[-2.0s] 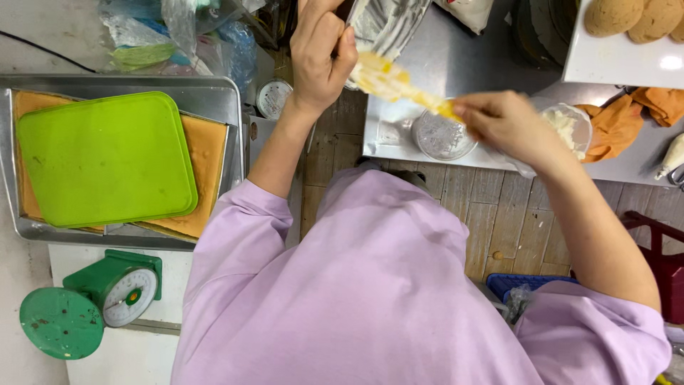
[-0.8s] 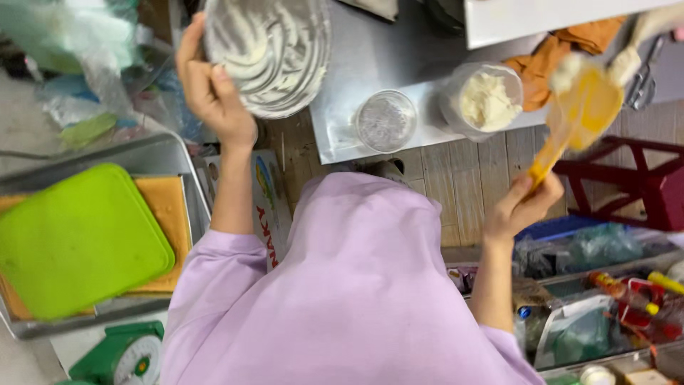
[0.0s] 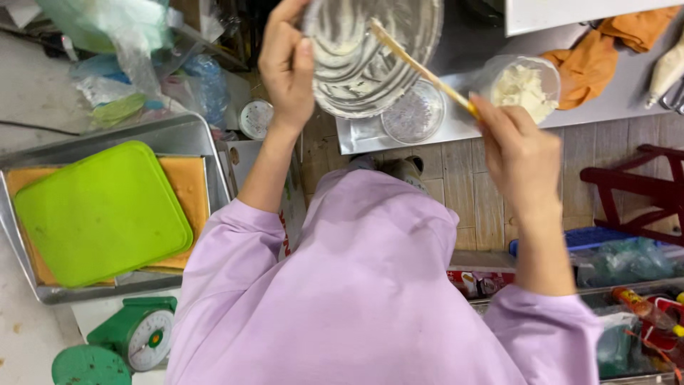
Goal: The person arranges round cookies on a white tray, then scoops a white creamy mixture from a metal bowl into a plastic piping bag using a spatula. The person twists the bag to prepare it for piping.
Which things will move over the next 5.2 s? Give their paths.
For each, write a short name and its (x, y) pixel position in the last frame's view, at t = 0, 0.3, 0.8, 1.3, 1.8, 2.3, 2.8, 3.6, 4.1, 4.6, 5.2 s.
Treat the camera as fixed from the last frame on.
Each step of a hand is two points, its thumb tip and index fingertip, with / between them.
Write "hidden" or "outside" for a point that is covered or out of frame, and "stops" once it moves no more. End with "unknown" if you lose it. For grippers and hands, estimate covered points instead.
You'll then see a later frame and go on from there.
metal mixing bowl: (369, 45) (374, 51) (368, 61) (330, 37) (358, 45) (352, 30) (328, 26) (348, 20) (356, 23) (320, 19) (315, 21)
yellow spatula: (430, 75) (398, 58) (375, 78) (396, 59) (364, 58) (363, 63) (402, 34) (361, 70) (366, 36) (379, 27) (441, 35)
left hand: (307, 40)/(302, 52) (325, 57)/(318, 68) (329, 54)/(319, 65) (258, 7)/(261, 33) (297, 18)/(290, 39) (297, 15)/(288, 31) (283, 12)/(277, 27) (306, 34)/(297, 42) (310, 41)/(306, 51) (267, 42)/(279, 53) (245, 30)/(258, 42)
right hand: (481, 124)/(479, 102) (442, 84)/(443, 71) (415, 90)/(415, 84) (439, 96)/(426, 104) (407, 87)/(395, 94) (406, 100)/(411, 97) (452, 73)/(455, 72) (398, 93)/(393, 101) (396, 71)/(384, 86) (400, 73)/(382, 89) (465, 88)/(446, 95)

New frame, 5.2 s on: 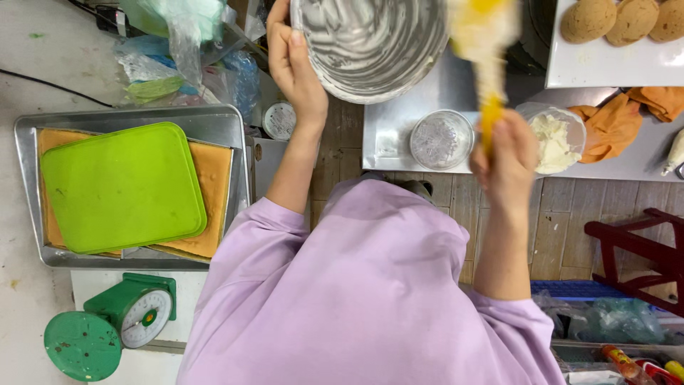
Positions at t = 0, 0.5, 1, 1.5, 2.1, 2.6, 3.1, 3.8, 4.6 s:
metal mixing bowl: (369, 37) (370, 33) (482, 74) stops
yellow spatula: (487, 66) (540, 159) (539, 164) (578, 180) (507, 114) (451, 83) stops
large clear piping bag of cream: (556, 139) (556, 139) (556, 139) (556, 139) (556, 139) (556, 139) (592, 122) (586, 116) (637, 130)
clear plastic cup: (557, 141) (557, 141) (557, 141) (557, 141) (557, 141) (557, 141) (623, 136) (625, 151) (625, 151)
left hand: (295, 34)/(305, 47) (318, 47)/(324, 43) (361, 97)/(362, 90) (513, 119)/(506, 133) (495, 164)/(489, 167) (471, 125)/(469, 124) (530, 100)/(530, 94) (530, 109)/(548, 78) (516, 92)/(537, 80)
right hand: (502, 121)/(481, 124) (521, 212)/(541, 199) (533, 210)/(549, 193) (585, 224)/(595, 204) (544, 142)/(548, 104) (625, 153)/(612, 151) (610, 111)/(599, 108) (605, 95)/(584, 99) outside

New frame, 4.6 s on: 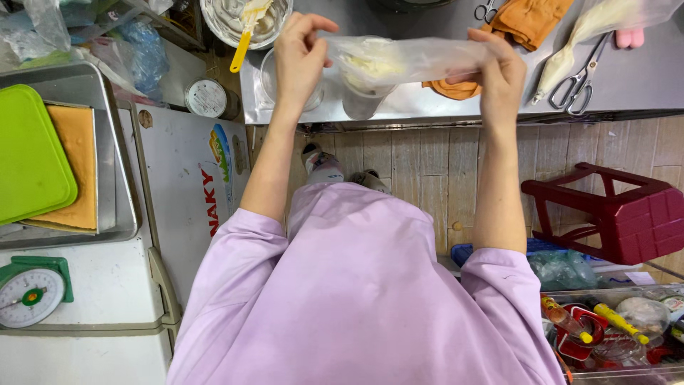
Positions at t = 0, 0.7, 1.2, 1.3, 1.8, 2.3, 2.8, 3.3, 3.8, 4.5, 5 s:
large clear piping bag of cream: (385, 60) (383, 79) (383, 79) (383, 79) (383, 79) (383, 79) (383, 79) (383, 79) (383, 79) (358, 72) (349, 161)
clear plastic cup: (363, 94) (363, 94) (363, 94) (363, 94) (363, 94) (363, 94) (363, 94) (363, 94) (363, 94) (354, 67) (352, 159)
orange cloth: (454, 86) (454, 86) (464, 66) (453, 93) (470, 141) (410, 90) (458, 141) (462, 129) (477, 92) (470, 63) (368, 74)
left hand: (321, 44)/(334, 31) (362, 118)/(338, 94) (383, 168)/(384, 151) (394, 168)/(397, 147) (447, 150)/(463, 141) (405, 104)/(407, 91) (437, 139)/(461, 131) (447, 130)/(452, 112) (392, 162)/(396, 128) (370, 127)/(326, 86) (363, 189)/(325, 152)
right hand: (486, 49)/(472, 35) (483, 56)/(497, 22) (452, 74)/(461, 77) (456, 93)/(455, 95) (478, 147)/(482, 129) outside/(640, 225) (651, 160)/(603, 154) (478, 168)/(456, 141) (475, 97)/(495, 78) (470, 88)/(476, 66) (355, 68)/(359, 45)

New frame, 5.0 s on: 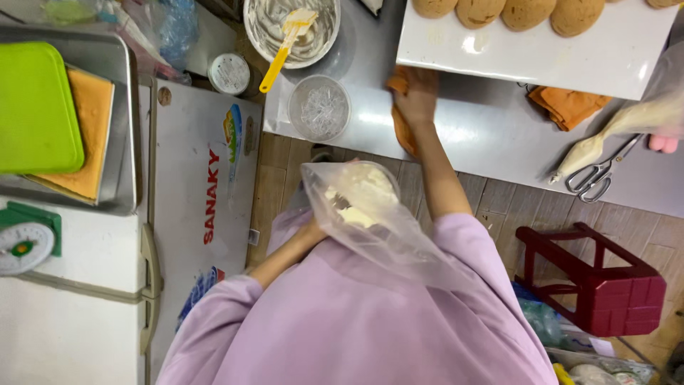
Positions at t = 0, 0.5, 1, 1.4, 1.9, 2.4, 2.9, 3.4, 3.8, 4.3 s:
large clear piping bag of cream: (361, 203) (372, 167) (367, 130) (364, 131) (385, 150) (531, 226) (563, 262) (534, 290) (644, 352) (676, 378)
clear plastic cup: (366, 192) (377, 158) (370, 129) (487, 160) stops
orange cloth: (403, 112) (494, 138) (577, 171) stops
left hand: (370, 213)/(341, 166) (393, 183)/(357, 131) (379, 164)/(365, 85) (346, 112)/(341, 100) (384, 162)/(399, 148) (481, 171)/(503, 120) (539, 193)/(543, 167) (508, 239)/(514, 228) (512, 258)/(553, 255) (473, 206)/(475, 184)
right hand: (392, 85)/(401, 62) (500, 121)/(501, 115) (441, 144)/(442, 135) (481, 133)/(474, 123) (489, 109)/(471, 93) (662, 201)/(636, 194) (574, 223)/(553, 191) (435, 205)/(464, 168) (547, 211)/(536, 206) outside/(656, 295)

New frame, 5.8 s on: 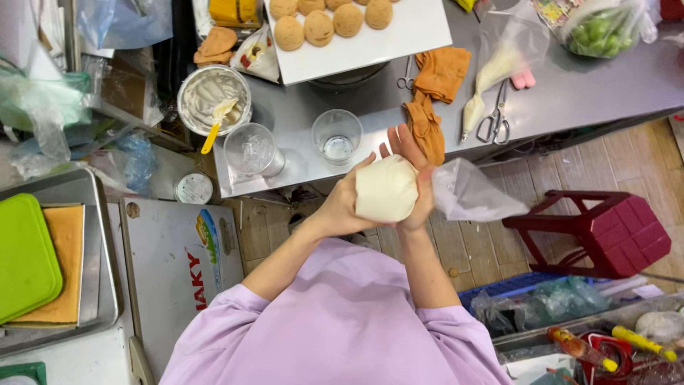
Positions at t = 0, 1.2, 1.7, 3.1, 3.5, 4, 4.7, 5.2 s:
large clear piping bag of cream: (390, 189) (422, 185) (410, 183) (429, 213) (401, 188) (415, 141) (352, 149) (337, 149)
left hand: (394, 232)/(393, 181) (373, 193)/(366, 171) (405, 221)/(408, 184) (378, 195)/(393, 175) (393, 216)/(395, 168) (374, 184)/(361, 139) (160, 134)/(151, 123) (216, 179)/(214, 175)
right hand: (437, 167)/(406, 131) (502, 167)/(468, 191) (454, 168)/(425, 148) (504, 171)/(476, 199) (439, 154)/(418, 173) (480, 118)/(451, 147) (361, 142)/(357, 140) (353, 141)/(343, 139)

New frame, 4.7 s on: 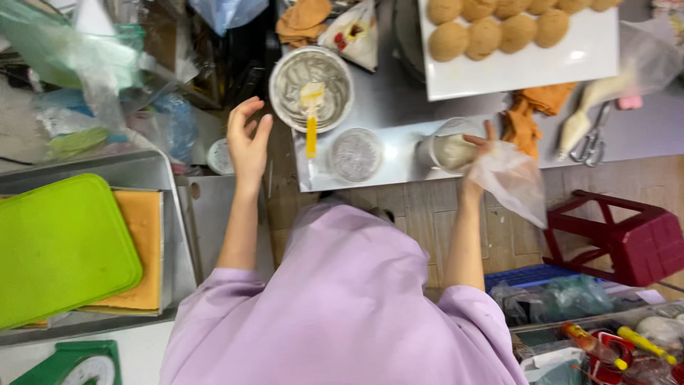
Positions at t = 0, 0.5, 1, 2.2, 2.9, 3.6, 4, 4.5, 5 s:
large clear piping bag of cream: (466, 154) (461, 156) (472, 146) (596, 241) (600, 298) (562, 326) (589, 323) outside outside
clear plastic cup: (451, 148) (451, 148) (451, 148) (467, 144) (607, 205) (661, 269) (631, 268) (631, 268) hidden
clear cup with crinkled plastic inside: (355, 155) (355, 155) (363, 158) (475, 141) (611, 204) (662, 269) (637, 268) (637, 268) hidden
left hand: (269, 120)/(260, 106) (291, 158)/(286, 153) (370, 184)/(348, 143) (468, 170)/(435, 116) (577, 222)/(616, 158) (632, 275)/(677, 249) (591, 284)/(616, 270) (664, 259)/(669, 258) outside
right hand: (487, 151)/(467, 142) (493, 157)/(464, 144) (522, 147)/(482, 129) outside/(636, 273) (638, 324)/(607, 314) (582, 345)/(567, 334) (608, 345)/(589, 333) outside outside

